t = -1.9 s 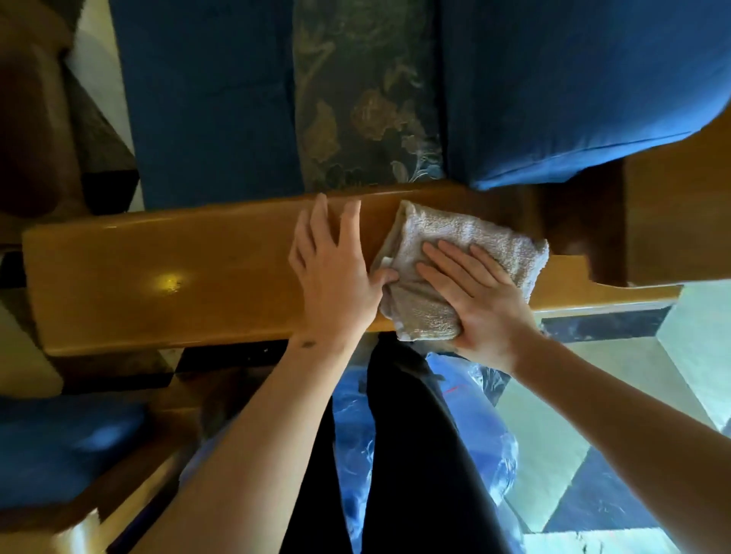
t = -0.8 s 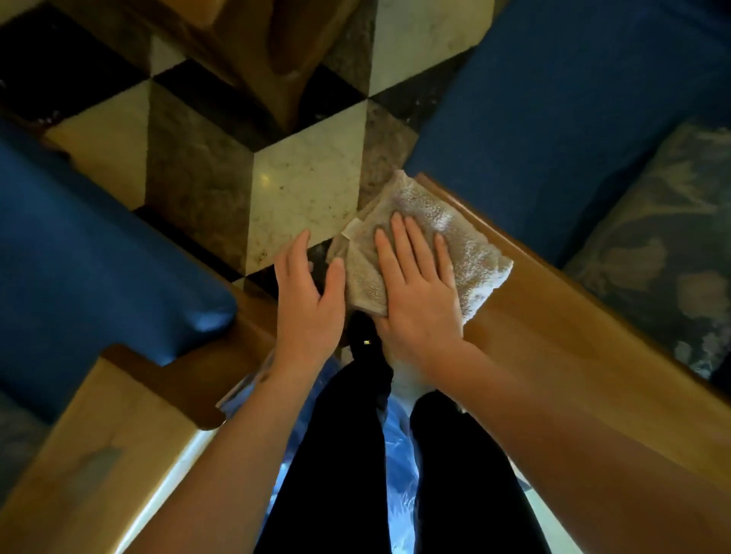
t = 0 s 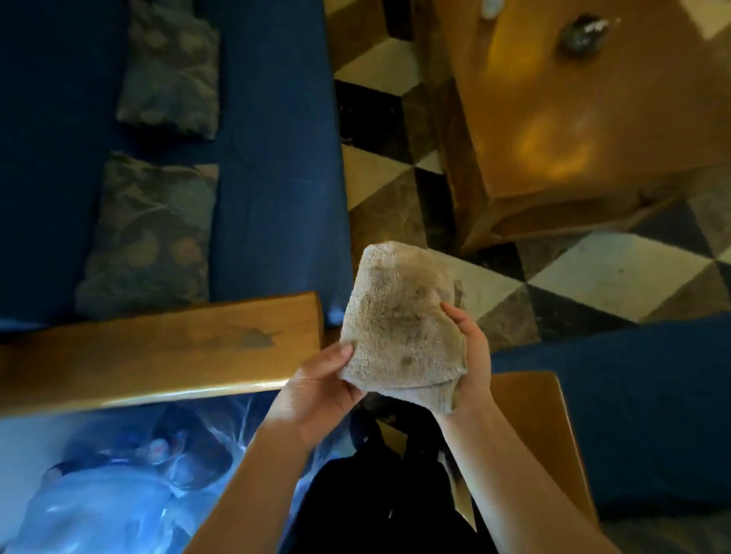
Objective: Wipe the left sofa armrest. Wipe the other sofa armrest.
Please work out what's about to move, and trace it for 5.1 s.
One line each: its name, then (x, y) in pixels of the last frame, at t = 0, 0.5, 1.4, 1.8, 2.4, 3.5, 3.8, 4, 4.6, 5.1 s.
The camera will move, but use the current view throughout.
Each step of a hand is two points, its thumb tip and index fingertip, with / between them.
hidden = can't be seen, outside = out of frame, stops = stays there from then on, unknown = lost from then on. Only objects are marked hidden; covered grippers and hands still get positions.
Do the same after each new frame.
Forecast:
gray folded towel: (404, 323) (241, 329) (241, 318) (242, 329) (210, 317) (42, 365) (32, 371) (64, 363) (215, 352) (264, 351)
left hand: (361, 351)/(374, 339) (188, 421)/(195, 405) (254, 373)/(211, 392) (258, 368)/(182, 403) (174, 376)/(104, 399) (157, 377)/(62, 406) (154, 378)/(102, 414) (165, 381)/(145, 388) (284, 404)/(270, 394) (232, 418)/(214, 405)
right hand: (443, 305)/(420, 299) (261, 288)/(217, 292) (239, 330)/(220, 319) (237, 358)/(222, 333) (199, 342)/(186, 313) (48, 389)/(24, 388) (50, 393)/(18, 399) (83, 386)/(49, 390) (247, 370)/(212, 385) (286, 359)/(266, 380)

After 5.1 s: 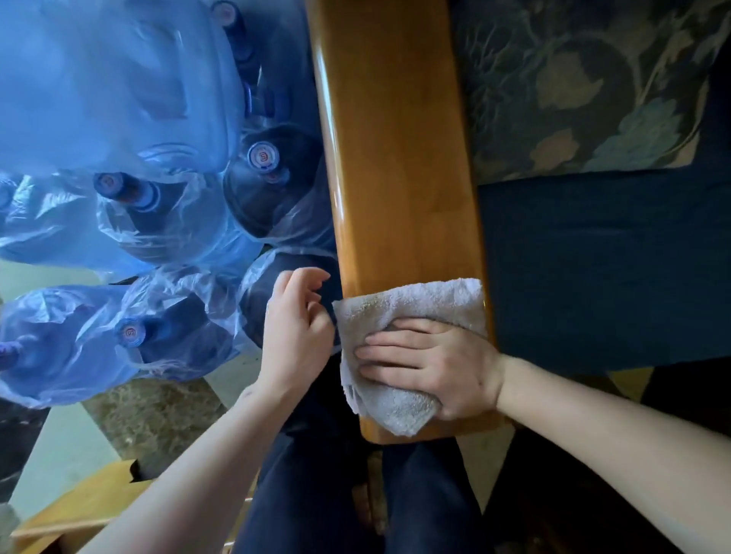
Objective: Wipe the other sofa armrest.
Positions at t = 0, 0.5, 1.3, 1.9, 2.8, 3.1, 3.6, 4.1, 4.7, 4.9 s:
gray folded towel: (409, 348) (374, 10) outside (416, 161) (414, 199) outside outside (410, 155) hidden hidden
left hand: (309, 314)/(326, 280) (374, 110)/(335, 117) (379, 104)/(334, 98) (382, 331)/(345, 286) (333, 114)/(326, 64) outside outside (347, 223)/(350, 207) unknown
right hand: (397, 388)/(364, 358) (342, 56)/(322, 16) outside (376, 213)/(373, 154) (380, 255)/(367, 185) (346, 1)/outside (351, 8)/outside (374, 195)/(358, 151) unknown

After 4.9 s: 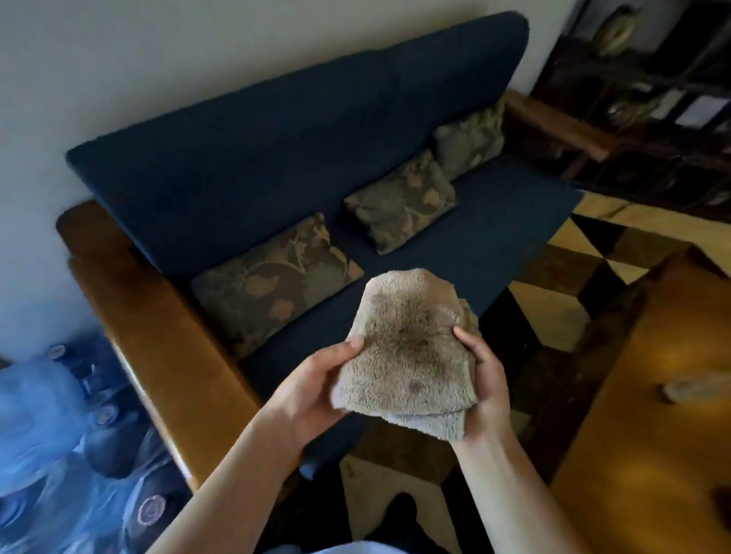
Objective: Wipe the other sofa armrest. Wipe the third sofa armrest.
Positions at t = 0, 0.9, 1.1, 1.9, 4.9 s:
gray folded towel: (409, 351) (642, 218) (652, 180) outside (562, 107)
left hand: (367, 347)/(385, 352) (632, 192)/(626, 197) (625, 167)/(631, 170) (698, 139)/(698, 134) (537, 120)/(514, 105)
right hand: (452, 328)/(440, 319) (667, 220)/(655, 222) (683, 172)/(677, 179) outside (554, 110)/(559, 108)

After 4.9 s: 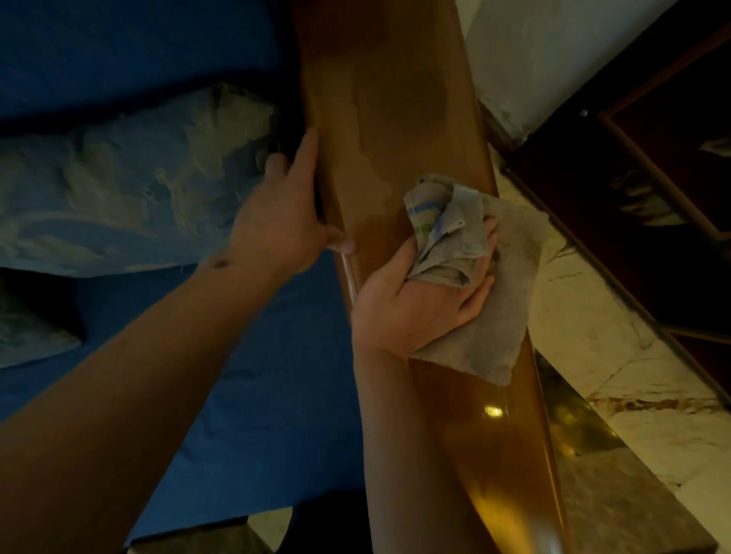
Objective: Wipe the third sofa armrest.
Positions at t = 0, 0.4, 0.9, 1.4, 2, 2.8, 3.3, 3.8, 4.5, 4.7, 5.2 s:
gray folded towel: (474, 278) (459, 148) (433, 51) outside outside (475, 474) (460, 453) (376, 36) outside (388, 43) (480, 507)
left hand: (359, 251)/(313, 124) (355, 233)/(319, 98) (362, 241)/(314, 90) (361, 247)/(302, 84) (359, 245)/(311, 85) (367, 414)/(367, 389) (334, 253)/(346, 242) (276, 66)/(293, 95) (395, 139)/(362, 169) (352, 149)/(357, 185) (372, 351)/(356, 341)
right hand: (412, 276)/(479, 263) (404, 99)/(473, 85) (376, 17)/outside outside outside (461, 528)/(431, 478) (472, 523)/(415, 463) (366, 70)/(367, 47) outside (386, 60)/(389, 71) outside/(444, 490)

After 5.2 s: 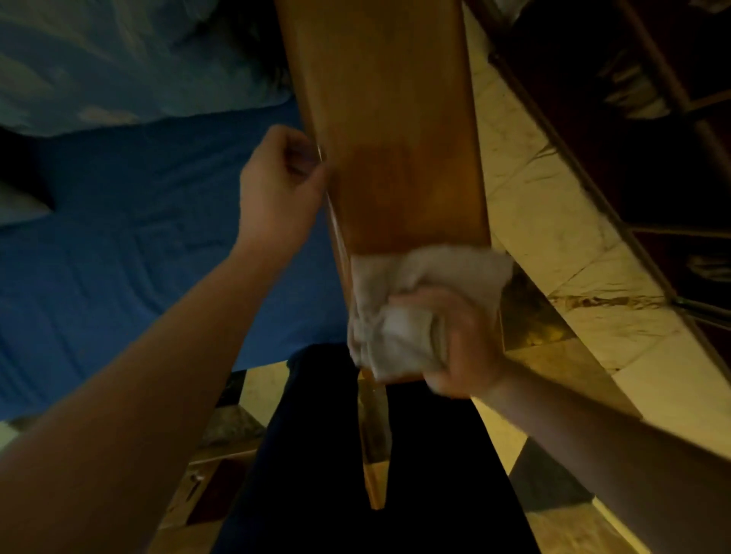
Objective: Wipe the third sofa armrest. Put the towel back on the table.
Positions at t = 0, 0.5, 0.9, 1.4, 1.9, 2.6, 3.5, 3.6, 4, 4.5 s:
gray folded towel: (423, 306) (427, 266) outside outside outside (345, 441) outside outside outside outside
left hand: (329, 165)/(312, 153) (342, 82)/outside (327, 41)/outside (306, 23)/outside (317, 83)/outside (317, 473)/(310, 464) outside outside outside outside
right hand: (407, 344)/(393, 296) (392, 308)/(383, 245) (351, 22)/outside outside outside (338, 428)/(319, 433) outside outside outside outside

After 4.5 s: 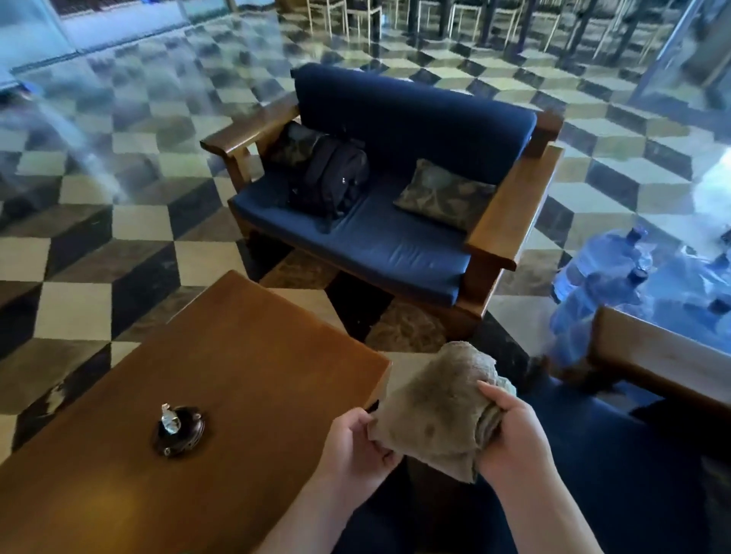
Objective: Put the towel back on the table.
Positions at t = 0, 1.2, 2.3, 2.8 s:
gray folded towel: (441, 409) (313, 186) (280, 283) (281, 309)
left hand: (380, 425)/(388, 423) (324, 191)/(319, 194) (299, 287)/(295, 291) (283, 326)/(282, 328)
right hand: (472, 385)/(461, 381) (311, 192)/(307, 194) (279, 280)/(278, 278) (268, 313)/(271, 312)

